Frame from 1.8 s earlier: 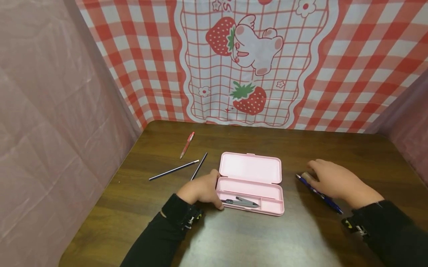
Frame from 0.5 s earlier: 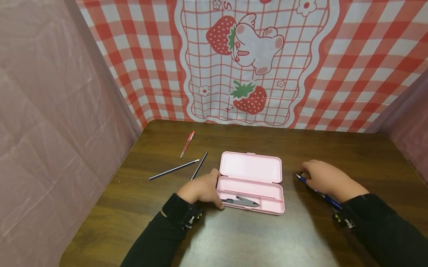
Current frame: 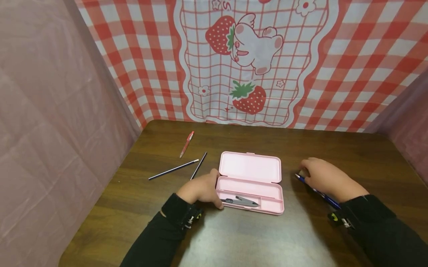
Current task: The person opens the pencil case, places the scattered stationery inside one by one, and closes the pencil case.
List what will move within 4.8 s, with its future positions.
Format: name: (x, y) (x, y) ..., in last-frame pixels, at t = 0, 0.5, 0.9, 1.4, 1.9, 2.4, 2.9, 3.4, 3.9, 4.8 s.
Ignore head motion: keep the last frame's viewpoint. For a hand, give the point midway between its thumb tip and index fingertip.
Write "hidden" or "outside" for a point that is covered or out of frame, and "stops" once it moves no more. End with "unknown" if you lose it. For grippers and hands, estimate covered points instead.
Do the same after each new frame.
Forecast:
tan eraser: (303, 173) (292, 168) (289, 172) (286, 177) (277, 190) hidden hidden hidden hidden (270, 206)
right hand: (304, 175) (293, 168) (291, 171) (288, 177) (276, 190) (270, 203) (270, 205) (270, 204) (270, 204) (310, 184)

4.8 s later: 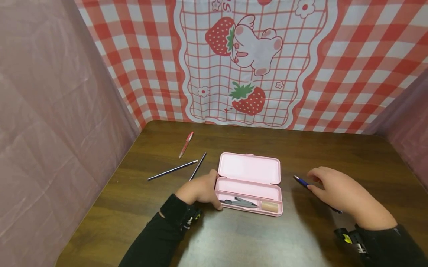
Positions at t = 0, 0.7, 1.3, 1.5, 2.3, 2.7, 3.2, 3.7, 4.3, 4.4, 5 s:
blue pen: (313, 191) (313, 191) (315, 190) (315, 189) (313, 185) (302, 181) (288, 179) (268, 185) (256, 193) stops
right hand: (309, 185) (318, 190) (317, 192) (317, 192) (314, 188) (302, 184) (287, 181) (270, 187) (261, 195) (260, 195) (257, 196)

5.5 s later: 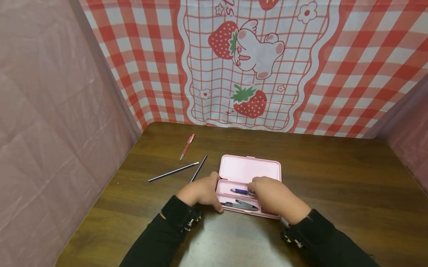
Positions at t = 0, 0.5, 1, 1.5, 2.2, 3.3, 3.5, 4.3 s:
left hand: (226, 195) (226, 195) (226, 195) (226, 195) (226, 194) (197, 165) (187, 165) (179, 171)
right hand: (256, 198) (256, 196) (256, 194) (264, 189) (276, 198) stops

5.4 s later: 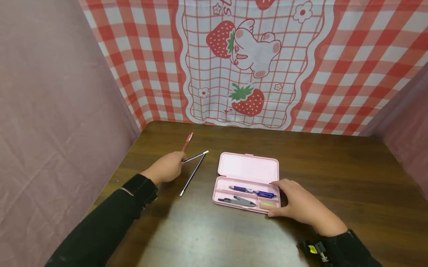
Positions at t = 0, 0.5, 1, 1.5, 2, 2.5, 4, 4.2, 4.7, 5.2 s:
dark blue pencil with white end: (185, 161) (210, 159) (234, 169) (244, 176) (250, 185) (250, 188) (245, 188) stops
left hand: (188, 162) (212, 161) (234, 167) (245, 175) (250, 183) (250, 187) (215, 172) (205, 161) (199, 162) (198, 173)

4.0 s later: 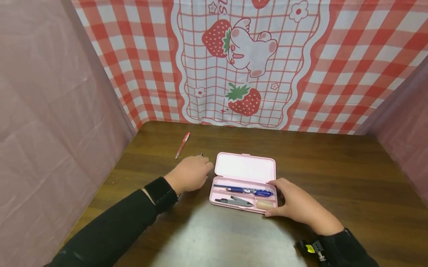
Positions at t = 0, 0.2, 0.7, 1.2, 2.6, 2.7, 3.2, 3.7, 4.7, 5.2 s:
dark blue pencil with white end: (201, 155) (201, 155) (201, 155) (190, 175) (197, 158) (198, 157) (217, 167) (242, 180) (248, 187) (249, 187)
left hand: (212, 172) (202, 161) (196, 162) (195, 174) (199, 159) (201, 159) (221, 169) (243, 182) (250, 187) (249, 189)

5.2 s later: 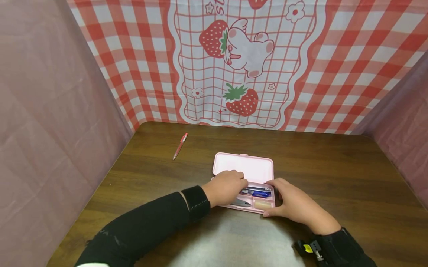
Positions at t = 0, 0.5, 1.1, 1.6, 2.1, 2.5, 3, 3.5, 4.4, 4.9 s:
red pen: (180, 146) (180, 146) (180, 146) (180, 146) (182, 142) (182, 142) (183, 143) (192, 140) (221, 153) (234, 177)
left hand: (247, 189) (231, 163) (202, 135) (186, 137) (184, 148) (183, 149) (183, 150) (192, 145) (218, 156) (229, 176)

